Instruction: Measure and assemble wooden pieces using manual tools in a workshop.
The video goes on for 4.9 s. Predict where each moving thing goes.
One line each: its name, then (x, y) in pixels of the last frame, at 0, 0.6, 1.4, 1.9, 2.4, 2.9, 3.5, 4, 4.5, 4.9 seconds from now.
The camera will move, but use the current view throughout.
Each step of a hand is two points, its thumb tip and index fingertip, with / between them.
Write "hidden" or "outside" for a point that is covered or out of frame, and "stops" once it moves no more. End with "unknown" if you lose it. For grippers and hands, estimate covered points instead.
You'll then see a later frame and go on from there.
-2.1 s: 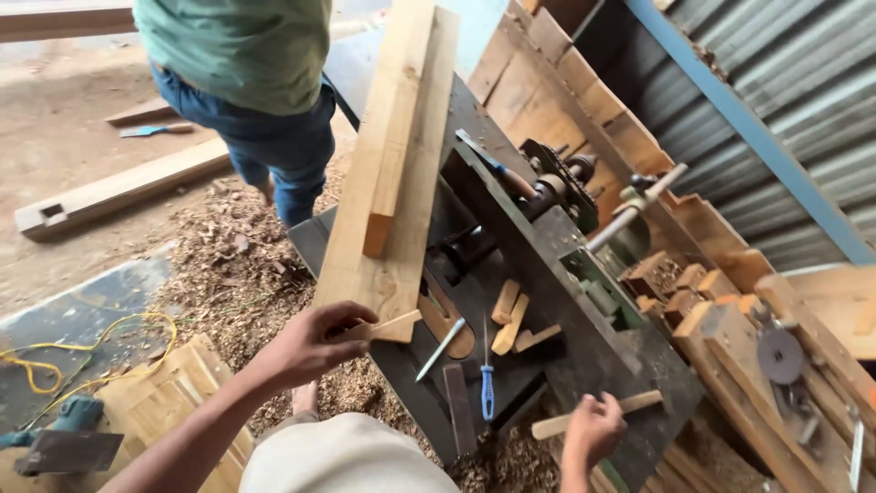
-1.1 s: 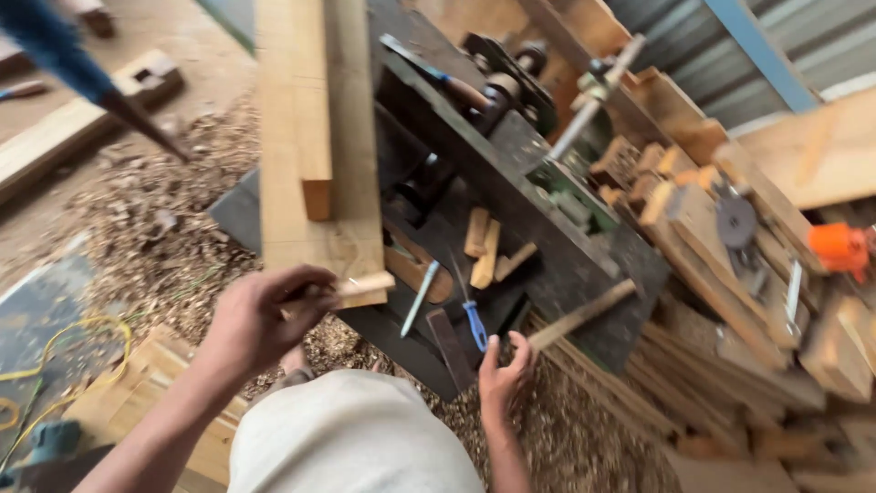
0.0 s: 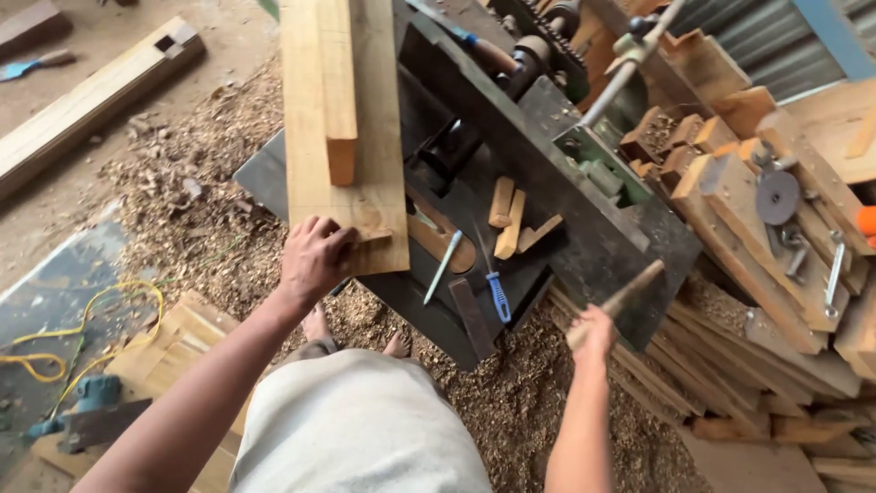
small wooden marking gauge: (359, 240) (372, 227) (364, 224) (366, 226) (367, 226) (371, 228) (375, 219) (385, 213) stops
wooden-handled hammer: (617, 300) (439, 290) (410, 299) (412, 300) (411, 303) (573, 328) (585, 280) stops
blue-handled metal file: (491, 275) (491, 275) (491, 275) (491, 275) (491, 275) (491, 275) (492, 267) (479, 288) (460, 283) (454, 278)
left hand: (358, 244)/(352, 237) (361, 228)/(362, 231) (356, 227)/(359, 227) (354, 227)/(355, 232) (352, 228)/(354, 234) (366, 235)/(366, 224) (365, 221)/(364, 217) (374, 212)/(373, 214) stops
right hand: (583, 308)/(586, 303) (435, 306)/(445, 274) (404, 315)/(417, 286) (408, 311)/(421, 282) (404, 310)/(417, 280) (574, 307)/(573, 311) (487, 263)/(503, 257) (463, 279)/(465, 275) (444, 286)/(446, 270) (437, 283)/(442, 260)

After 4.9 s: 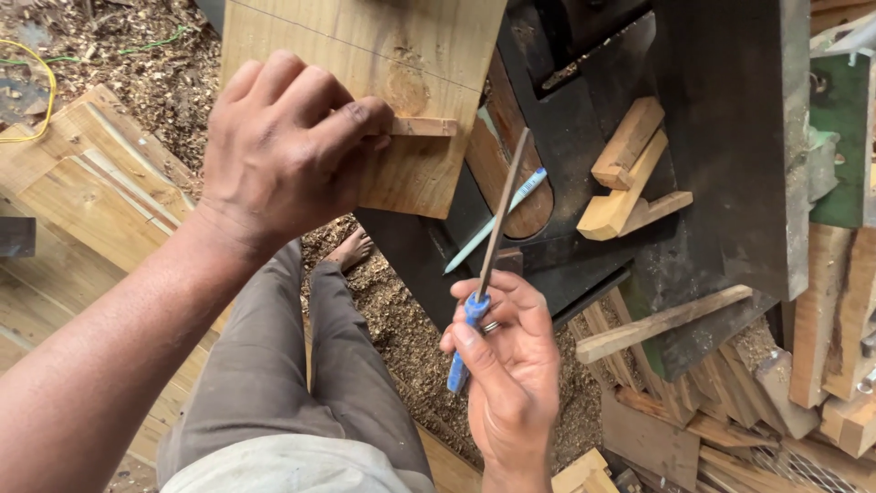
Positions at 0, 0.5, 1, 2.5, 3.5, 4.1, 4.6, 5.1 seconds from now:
small wooden marking gauge: (408, 127) (402, 126) (396, 129) (406, 154) (421, 186) (417, 185) (419, 179) (408, 178)
blue-handled metal file: (485, 278) (427, 226) (401, 223) (418, 199) (435, 165) (426, 159) (423, 250) (423, 158)
left hand: (377, 131)/(377, 121) (371, 126)/(364, 123) (378, 130)/(376, 113) (380, 143)/(372, 154) (389, 182)/(386, 183) (391, 182)/(382, 181) (381, 174)/(381, 173) (377, 200)/(384, 188)
right hand: (462, 327)/(485, 275) (442, 259)/(461, 203) (415, 254)/(426, 191) (408, 261)/(419, 202) (406, 243)/(420, 186) (402, 243)/(417, 181) (406, 281)/(421, 217) (405, 222)/(421, 157)

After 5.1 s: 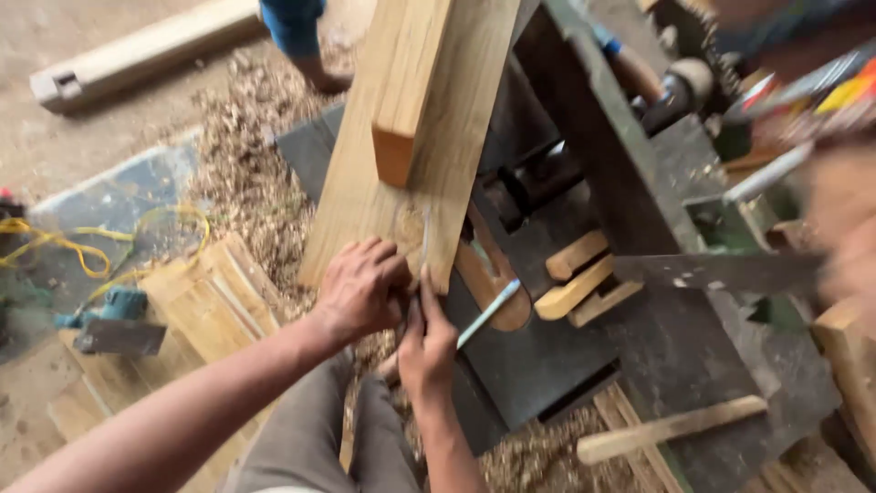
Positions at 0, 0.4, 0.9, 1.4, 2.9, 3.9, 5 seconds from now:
small wooden marking gauge: (413, 285) (419, 298) (412, 287) (408, 295) (421, 286) (426, 256) (409, 262)
blue-handled metal file: (418, 271) (406, 335) (412, 289) (515, 396) (417, 343) (403, 300) (386, 304)
left hand: (395, 299)/(398, 290) (390, 289)/(393, 285) (388, 294)/(390, 292) (401, 294)/(396, 285) (393, 290)/(387, 276) (376, 266)/(381, 268) (371, 269)/(367, 264)
right hand: (413, 314)/(426, 275) (408, 350)/(419, 309) (405, 325)/(416, 285) (507, 420)/(534, 376) (415, 367)/(422, 326) (402, 333)/(407, 294) (378, 334)/(385, 296)

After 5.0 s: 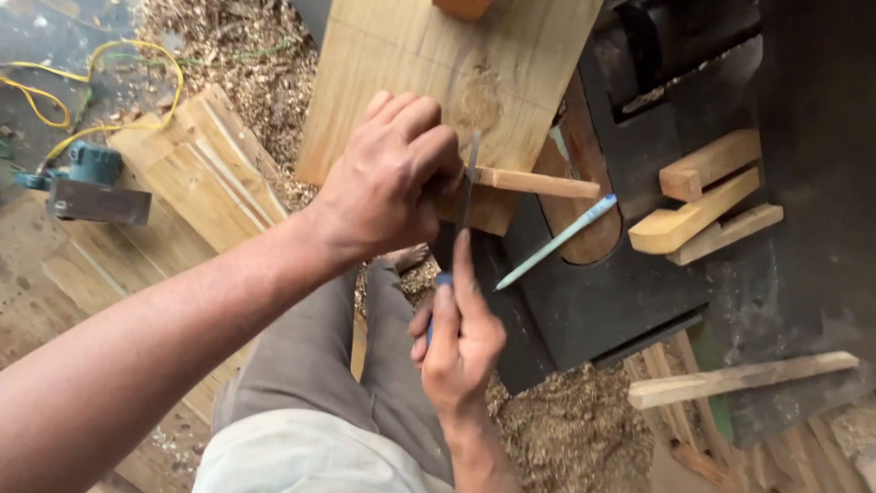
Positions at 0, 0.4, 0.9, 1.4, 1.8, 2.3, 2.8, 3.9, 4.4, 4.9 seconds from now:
small wooden marking gauge: (504, 181) (502, 191) (499, 208) (507, 224) (505, 222) (503, 239) (495, 228) (511, 226) (505, 233) (501, 224)
blue-handled metal file: (458, 240) (469, 189) (457, 273) (469, 233) (458, 267) (460, 259) (486, 283) (467, 236) (490, 270) (492, 266)
left hand: (438, 183)/(438, 179) (440, 198)/(443, 193) (443, 203)/(448, 196) (442, 221)/(446, 215) (449, 229)/(445, 223) (445, 226)/(442, 223) (435, 228)/(443, 228) (444, 227)/(446, 224) (438, 227)/(451, 220) (444, 218)/(463, 158)
right hand: (445, 282)/(458, 228) (453, 255)/(469, 199) (457, 313)/(463, 254) (458, 288)/(475, 230) (450, 320)/(460, 262) (457, 297)/(466, 244) (491, 310)/(513, 252) (450, 289)/(476, 231) (460, 288)/(494, 232) (497, 296)/(547, 245)

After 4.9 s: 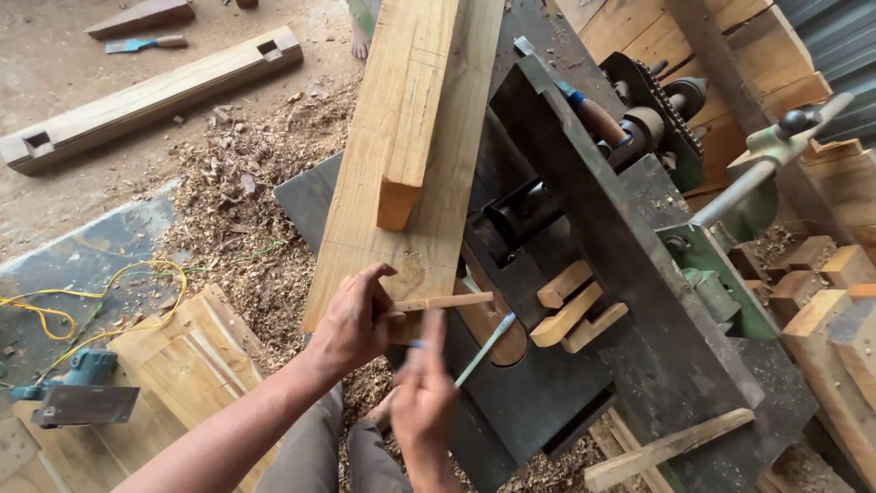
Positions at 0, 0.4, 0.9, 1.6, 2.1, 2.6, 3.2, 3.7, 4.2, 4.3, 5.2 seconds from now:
small wooden marking gauge: (422, 305) (426, 308) (427, 307) (435, 308) (443, 286) (438, 278) (427, 279) stops
blue-handled metal file: (420, 333) (424, 328) (401, 343) (444, 363) (443, 349) (441, 343) (444, 339) (440, 344) (450, 351) (450, 351) (442, 347)
left hand: (386, 309)/(391, 268) (390, 306)/(393, 267) (387, 311)/(395, 271) (411, 320)/(415, 308) (413, 294)/(413, 285) (406, 286)/(405, 281) (393, 302)/(399, 277) stops
right hand: (427, 353)/(451, 313) (410, 351)/(424, 305) (402, 360)/(410, 314) (447, 379)/(448, 343) (446, 370)/(450, 339) (450, 361)/(445, 331) (457, 355)/(446, 325) (435, 367)/(447, 335) (456, 366)/(459, 337) (451, 371)/(459, 340) (443, 367)/(448, 338)

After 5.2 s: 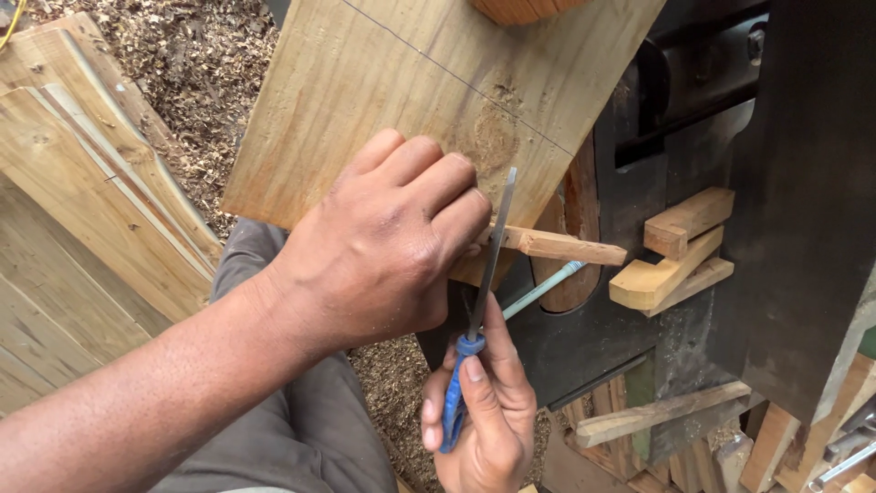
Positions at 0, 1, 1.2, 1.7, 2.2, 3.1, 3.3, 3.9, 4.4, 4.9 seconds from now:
small wooden marking gauge: (527, 242) (520, 240) (514, 237) (493, 239) (484, 237) (514, 266) (511, 245) (530, 288) (572, 264) (576, 277)
blue-handled metal file: (475, 320) (480, 307) (477, 308) (474, 309) (462, 306) (469, 321) (457, 322) (475, 308) (577, 414) (570, 381)
left hand: (433, 255)/(461, 223) (428, 257)/(457, 222) (433, 263)/(454, 222) (442, 256)/(437, 226) (439, 248)/(431, 223) (442, 270)/(443, 236) (439, 268)/(442, 235) (433, 278)/(444, 253) (458, 315)/(659, 286) (502, 285)/(582, 247)
right hand: (475, 362)/(484, 302) (479, 357)/(491, 305) (477, 352)/(489, 295) (468, 356)/(488, 294) (453, 346)/(478, 286) (462, 343)/(480, 269) (461, 369)/(482, 294) (472, 324)/(484, 252) (571, 451)/(597, 398) (562, 430)/(592, 369)

